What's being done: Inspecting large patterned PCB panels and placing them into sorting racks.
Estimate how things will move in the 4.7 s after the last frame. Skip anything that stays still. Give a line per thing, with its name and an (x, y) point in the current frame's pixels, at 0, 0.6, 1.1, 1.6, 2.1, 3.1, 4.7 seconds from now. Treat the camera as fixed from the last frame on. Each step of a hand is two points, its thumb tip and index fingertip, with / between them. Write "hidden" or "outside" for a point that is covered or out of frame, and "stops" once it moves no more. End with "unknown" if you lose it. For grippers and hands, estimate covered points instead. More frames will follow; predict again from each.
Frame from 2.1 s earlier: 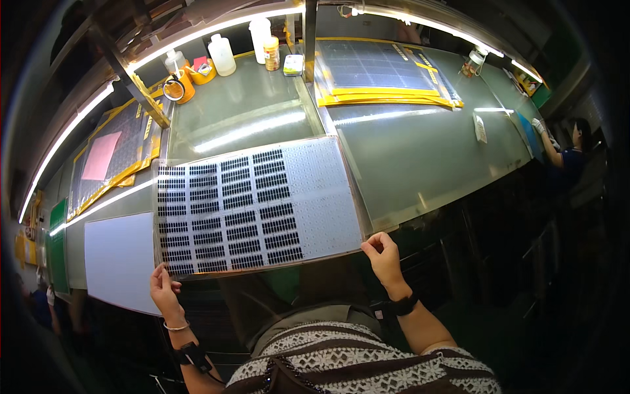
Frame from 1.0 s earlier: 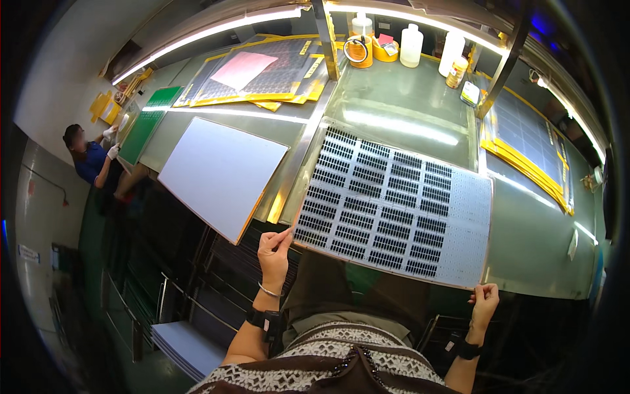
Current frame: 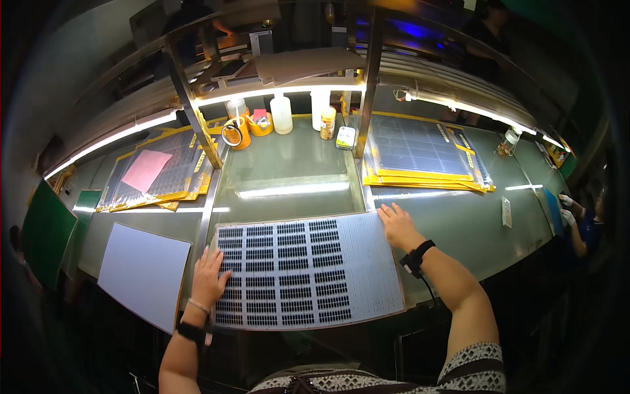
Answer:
large pale blue PCB panel: (307, 273) (307, 273) (298, 275) (298, 231) (313, 265) stops
large pale blue PCB panel: (144, 274) (144, 274) (144, 274) (144, 274) (151, 268) (150, 291) (169, 381)
left hand: (229, 273)/(221, 255) (235, 237)/(224, 223) (211, 319)/(206, 319) (87, 247)/(96, 235) (155, 303)/(156, 299) (145, 336)/(152, 310) (192, 392)/(185, 392)
right hand: (387, 225)/(381, 210) (409, 282)/(396, 269) (407, 300)/(399, 289) (431, 171)/(425, 173) (420, 200)/(416, 203) (201, 342)/(185, 335) unknown

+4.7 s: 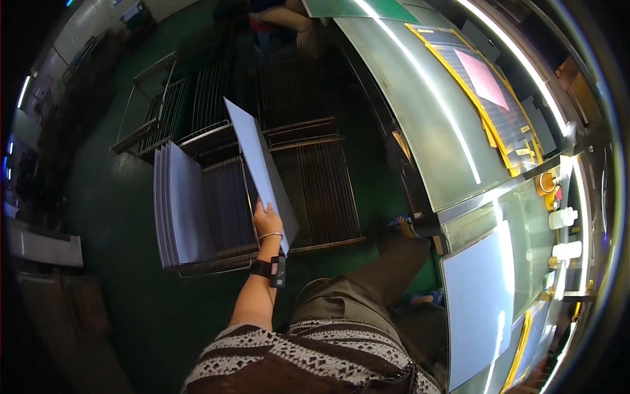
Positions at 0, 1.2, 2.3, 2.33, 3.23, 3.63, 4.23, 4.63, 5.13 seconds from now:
large pale blue PCB panel: (262, 169) (291, 188) (297, 178) (297, 177) hidden hidden hidden hidden hidden
clear film with fine gray pattern: hidden (490, 291) (493, 294) (493, 294) (477, 311) (471, 317) (476, 315) (477, 312) (475, 306)
left hand: (268, 205)/(261, 195) (292, 216)/(288, 203) (296, 211)/(294, 197) (296, 210)/(293, 197) (419, 242)/(415, 244) (415, 238)/(416, 233) (425, 248)/(429, 241) (437, 256)/(439, 252) (424, 258)/(429, 250)

